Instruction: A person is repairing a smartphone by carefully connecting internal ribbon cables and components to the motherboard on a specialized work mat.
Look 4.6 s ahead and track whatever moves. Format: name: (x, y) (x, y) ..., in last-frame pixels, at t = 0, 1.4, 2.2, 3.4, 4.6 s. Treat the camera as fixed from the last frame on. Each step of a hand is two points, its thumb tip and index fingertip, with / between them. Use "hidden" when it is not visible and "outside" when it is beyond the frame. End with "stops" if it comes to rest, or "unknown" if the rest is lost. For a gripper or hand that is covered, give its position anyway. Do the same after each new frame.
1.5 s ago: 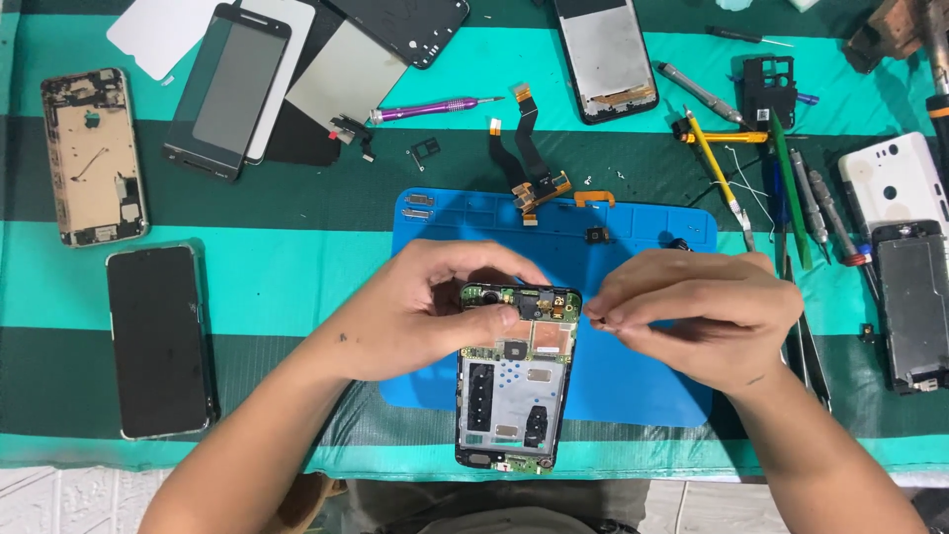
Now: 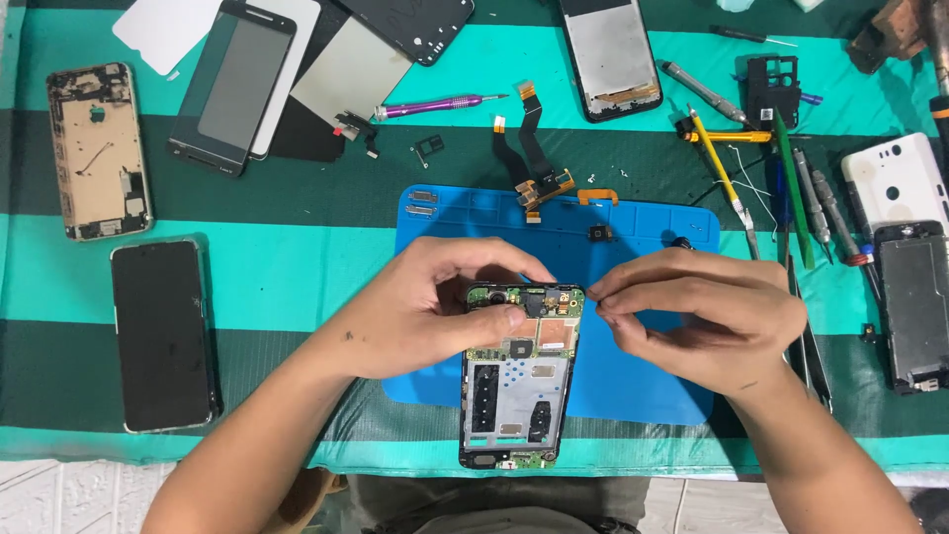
opened smartphone chassis with exposed motherboard: (519, 377) (520, 376) (519, 374) (343, 253) (432, 281)
left hand: (531, 315)/(554, 287) (536, 318)/(557, 290) (526, 307)/(550, 277) (272, 154)/(303, 135) (410, 197)/(421, 168)
right hand: (602, 316)/(608, 310) (576, 341)/(591, 322) (597, 284)/(617, 275) (636, 245)/(624, 225) (622, 206)/(620, 197)

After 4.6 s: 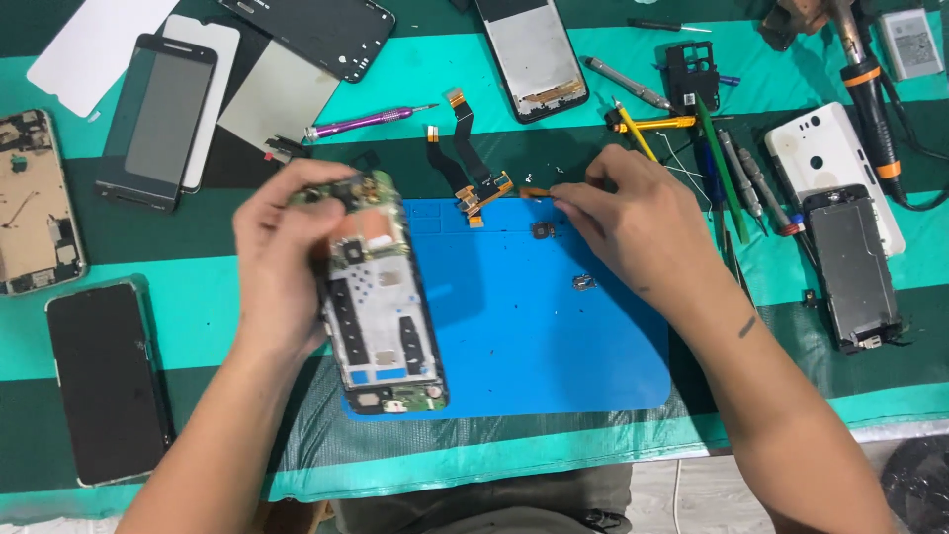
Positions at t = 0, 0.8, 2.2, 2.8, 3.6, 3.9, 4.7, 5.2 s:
opened smartphone chassis with exposed motherboard: (374, 294) (423, 313) (468, 354) stops
small orange flex cable: (537, 191) (513, 254) (527, 298) (469, 293) (462, 301) (449, 305) (447, 297) (465, 321)
left hand: (339, 213)/(350, 183) (408, 226)/(424, 212) (463, 283)/(470, 260) (479, 309)/(488, 288) (460, 300)/(472, 286) (479, 310)/(479, 289) (478, 302)/(490, 274) (481, 314)/(492, 314)
right hand: (562, 199)/(559, 191) (558, 262)/(550, 259) (571, 309)/(579, 292) (528, 310)/(532, 302) (527, 304)/(528, 300) (524, 304)/(527, 303) (525, 325)/(529, 315) (505, 338)/(487, 325)

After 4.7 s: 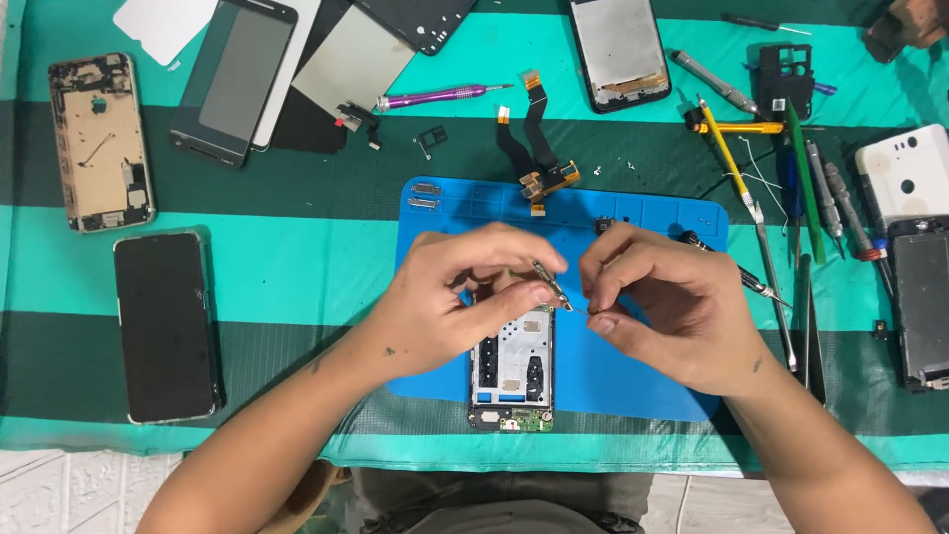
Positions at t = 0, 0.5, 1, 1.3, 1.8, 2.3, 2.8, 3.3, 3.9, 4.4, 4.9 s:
opened smartphone chassis with exposed motherboard: (513, 347) (513, 347) (513, 347) (513, 347) (513, 347) (513, 347) (513, 347) (513, 347) (508, 340) (520, 344) (538, 352)
small orange flex cable: (550, 283) (557, 313) (544, 310) (541, 303) (541, 295) (538, 308) (541, 310) (536, 298) (548, 295) (557, 277) (558, 285)
left hand: (546, 293)/(562, 266) (545, 306)/(552, 307) (535, 289)/(533, 297) (533, 299)/(531, 304) (529, 286)/(527, 291) (529, 288)/(538, 285) (531, 290)/(550, 272) (529, 279)/(527, 276) (485, 357)/(445, 309) (509, 372)/(488, 310) (574, 420)/(524, 312)
right hand: (588, 322)/(595, 312) (567, 333)/(548, 318) (558, 321)/(556, 303) (564, 310)/(563, 292) (566, 301)/(559, 285) (557, 315)/(554, 300) (553, 313)/(555, 308) (547, 331)/(539, 289) (558, 308)/(566, 312) (562, 279)/(552, 296) (565, 283)/(548, 300)

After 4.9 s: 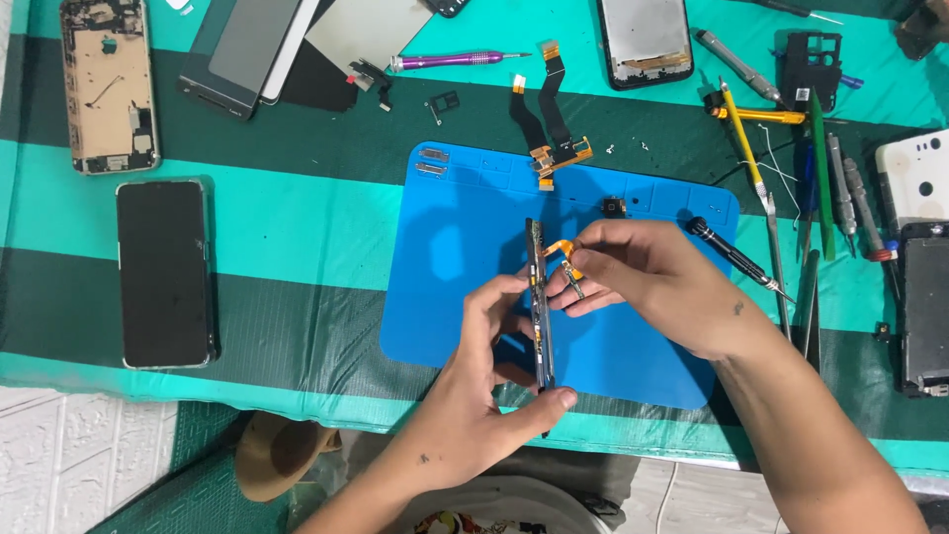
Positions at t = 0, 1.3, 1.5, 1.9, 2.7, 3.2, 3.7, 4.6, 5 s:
opened smartphone chassis with exposed motherboard: (540, 323) (571, 351) (576, 361) (573, 360) (555, 351) (553, 350) (553, 342) (565, 322) (564, 318)
small orange flex cable: (565, 260) (670, 279) (669, 278) (615, 308) (555, 345) (558, 346) (552, 322) (537, 311) (538, 313)
left hand: (570, 392)/(528, 283) (517, 371)/(530, 282) (515, 374)/(539, 288) (515, 377)/(529, 293) (525, 379)/(546, 299) (530, 381)/(548, 302) (527, 368)/(535, 303) (505, 355)/(514, 298) (511, 361)/(509, 304)
right hand: (572, 258)/(553, 275) (679, 287)/(683, 250) (680, 283)/(688, 245) (647, 313)/(644, 300) (563, 353)/(585, 344) (565, 359)/(577, 335) (557, 336)/(556, 313) (565, 322)/(590, 242) (562, 324)/(567, 304)

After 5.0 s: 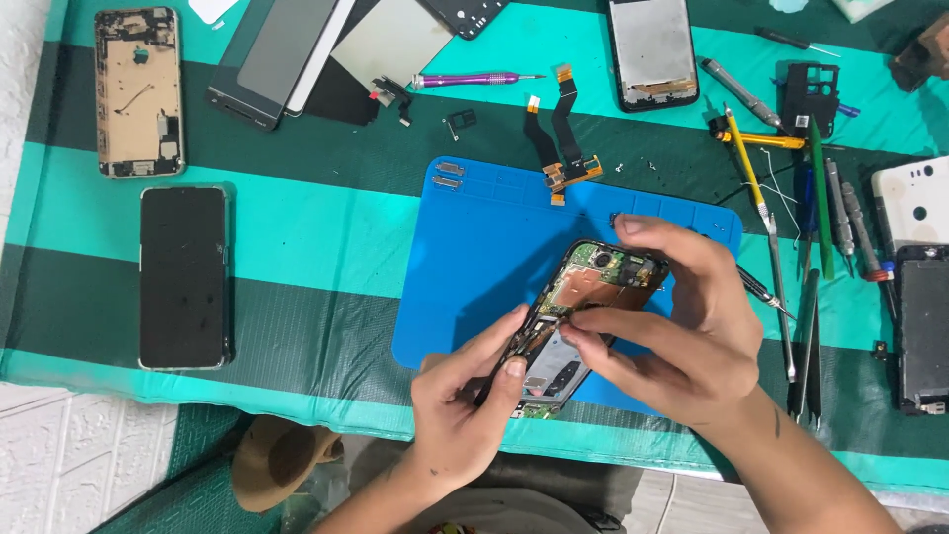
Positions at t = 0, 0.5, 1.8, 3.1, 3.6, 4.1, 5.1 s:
opened smartphone chassis with exposed motherboard: (572, 326) (569, 325) (546, 298) (595, 180) (603, 209) (617, 231) (620, 236)
small orange flex cable: (549, 320) (550, 314) (690, 222) (715, 209) (723, 240) (696, 249) (673, 260)
left hand: (521, 367)/(519, 312) (520, 368)/(516, 315) (513, 338)/(498, 280) (553, 223)/(543, 128) (559, 248)/(558, 160) (572, 259)/(580, 185) (573, 264)/(581, 191)
right hand: (572, 331)/(577, 312) (564, 327)/(565, 307) (674, 233)/(687, 225) (686, 226)/(700, 225) (712, 230)/(701, 223) (715, 244)/(724, 221) (692, 251)/(711, 249)

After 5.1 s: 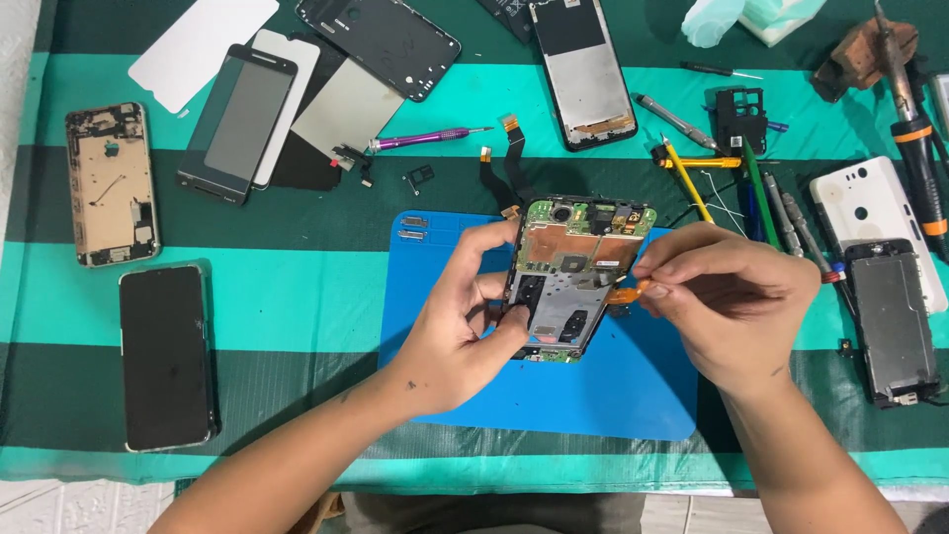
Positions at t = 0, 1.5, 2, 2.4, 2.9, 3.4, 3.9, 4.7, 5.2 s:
opened smartphone chassis with exposed motherboard: (572, 279) (566, 282) (551, 290) (536, 287) (431, 225) (386, 192) (401, 205) (441, 210) (482, 234)
small orange flex cable: (627, 294) (710, 235) (658, 258) (689, 241) (642, 210) (615, 230) hidden hidden hidden
black ribbon cable with orange connector board: (513, 166) (513, 166) (513, 166) (513, 166) (513, 166) (513, 166) (513, 166) (549, 273) (557, 328)
left hand: (532, 309)/(531, 241) (527, 307)/(527, 230) (530, 304)/(516, 239) (524, 296)/(498, 231) (435, 198)/(397, 154) (384, 162)/(340, 126) (390, 170)/(347, 100) (425, 191)/(390, 103) (469, 216)/(454, 168)
right hand: (643, 284)/(660, 281) (712, 230)/(708, 226) (633, 270)/(648, 261) (662, 247)/(686, 248) (674, 203)/(662, 203) (634, 230)/(630, 209) (545, 148)/(526, 123) (626, 245)/(617, 232) (589, 262)/(577, 256)

